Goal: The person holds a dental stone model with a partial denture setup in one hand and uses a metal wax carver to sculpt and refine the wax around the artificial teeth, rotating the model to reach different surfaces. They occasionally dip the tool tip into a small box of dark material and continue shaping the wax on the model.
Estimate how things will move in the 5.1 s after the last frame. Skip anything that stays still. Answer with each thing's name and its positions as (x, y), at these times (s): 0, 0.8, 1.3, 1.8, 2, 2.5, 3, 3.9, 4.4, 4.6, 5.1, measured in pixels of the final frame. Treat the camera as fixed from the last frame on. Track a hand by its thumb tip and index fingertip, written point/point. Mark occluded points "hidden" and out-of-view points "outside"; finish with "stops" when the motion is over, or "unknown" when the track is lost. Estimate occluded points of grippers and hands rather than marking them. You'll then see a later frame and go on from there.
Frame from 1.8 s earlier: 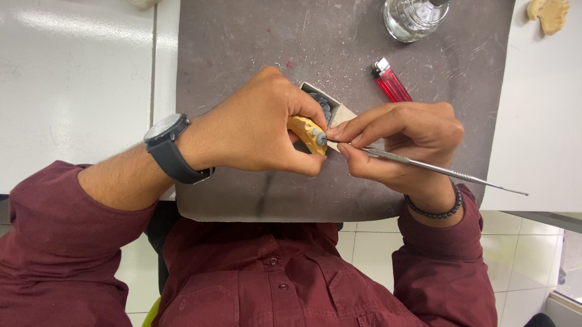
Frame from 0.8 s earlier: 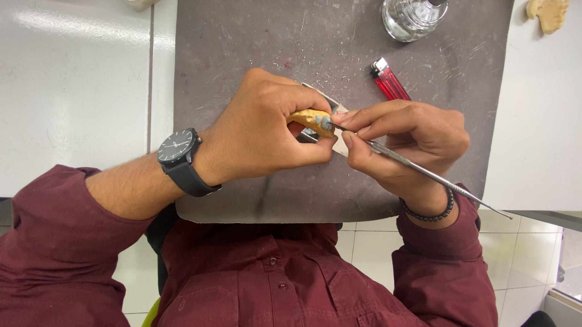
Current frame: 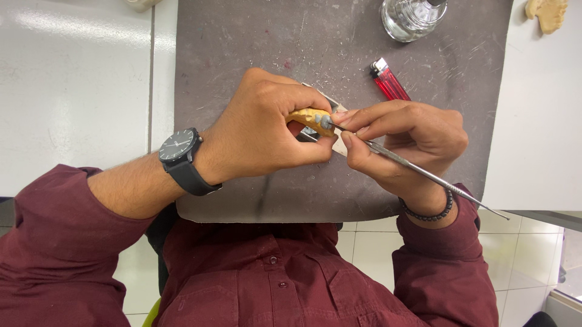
metal wax carver: (418, 170) (421, 170) (425, 170) (427, 174) (432, 171) (432, 175) (427, 171) (426, 174) (418, 170) stops
left hand: (329, 140)/(330, 122) (327, 140)/(329, 123) (331, 145)/(333, 126) (328, 149)/(330, 130) (329, 155)/(326, 133) (328, 155)/(326, 136) (334, 146)/(334, 123) (336, 138)/(342, 117) (332, 140)/(334, 118) stops
right hand: (345, 131)/(361, 130) (346, 133)/(364, 132) (347, 136)/(365, 135) (350, 139)/(370, 138) (353, 140)/(373, 139) (351, 140)/(370, 139) (355, 130)/(378, 130) (357, 134)/(380, 135) (346, 132)/(369, 133) (342, 129)/(363, 131) (340, 132)/(362, 131)

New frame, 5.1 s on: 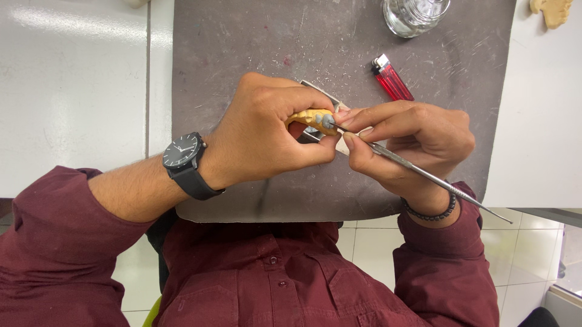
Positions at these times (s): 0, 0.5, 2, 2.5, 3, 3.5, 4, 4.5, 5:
yellow dental model with blue-gray wax teeth: (314, 120) (314, 121) (313, 109) (312, 110) (318, 113) (315, 125) (344, 239) (330, 151) (319, 120)
metal wax carver: (421, 173) (425, 171) (416, 163) (401, 159) (429, 161) (426, 167) (439, 164) (437, 179) (407, 176)
left hand: (333, 139)/(336, 116) (333, 141)/(337, 119) (344, 123)/(342, 103) (341, 122)/(340, 96) (345, 126)/(345, 94) (343, 139)/(346, 107) (368, 248)/(391, 212) (365, 172)/(371, 134) (347, 138)/(355, 117)
right hand: (342, 131)/(364, 131) (349, 134)/(370, 134) (350, 121)/(376, 120) (373, 126)/(372, 105) (416, 135)/(390, 114) (376, 113)/(404, 115) (400, 107)/(421, 113) (391, 128)/(401, 122) (354, 135)/(365, 124)

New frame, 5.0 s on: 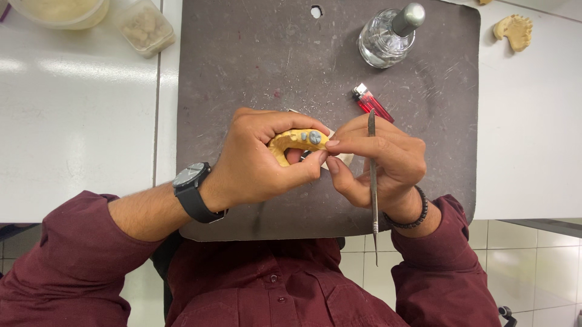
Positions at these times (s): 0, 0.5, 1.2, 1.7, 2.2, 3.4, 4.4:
metal wax carver: (374, 185) (371, 182) (414, 176) (389, 152) (394, 171) (380, 176) (380, 177)
left hand: (321, 155)/(327, 137) (317, 155)/(327, 137) (322, 142)/(329, 112) (321, 140)/(324, 108) (317, 136)/(322, 117) stops
right hand: (328, 152)/(334, 143) (326, 149)/(334, 140) (430, 149)/(366, 121) (357, 120)/(361, 106) (334, 135)/(353, 134) (323, 137)/(343, 144) (324, 137)/(343, 142)

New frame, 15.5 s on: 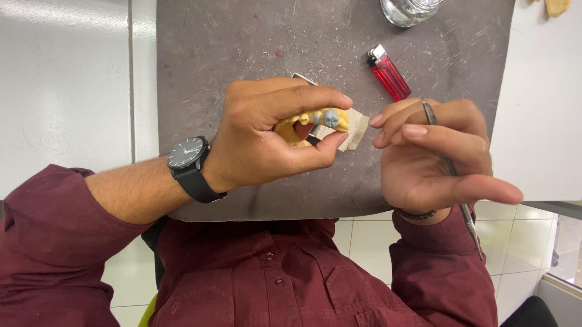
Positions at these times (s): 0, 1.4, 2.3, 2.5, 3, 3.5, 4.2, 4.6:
yellow dental model with blue-gray wax teeth: (311, 121) (304, 109) stops
metal wax carver: (454, 179) (410, 163) (413, 166) (413, 169) (413, 170) (413, 169) stops
left hand: (336, 135)/(344, 101) (335, 121)/(337, 95) stops
right hand: (503, 203)/(414, 130) (344, 118)/(368, 121) (341, 120)/(367, 123) (341, 123)/(367, 126) (341, 122)/(367, 128) (340, 121)/(366, 127) (340, 123)/(365, 129) (341, 124)/(368, 125)

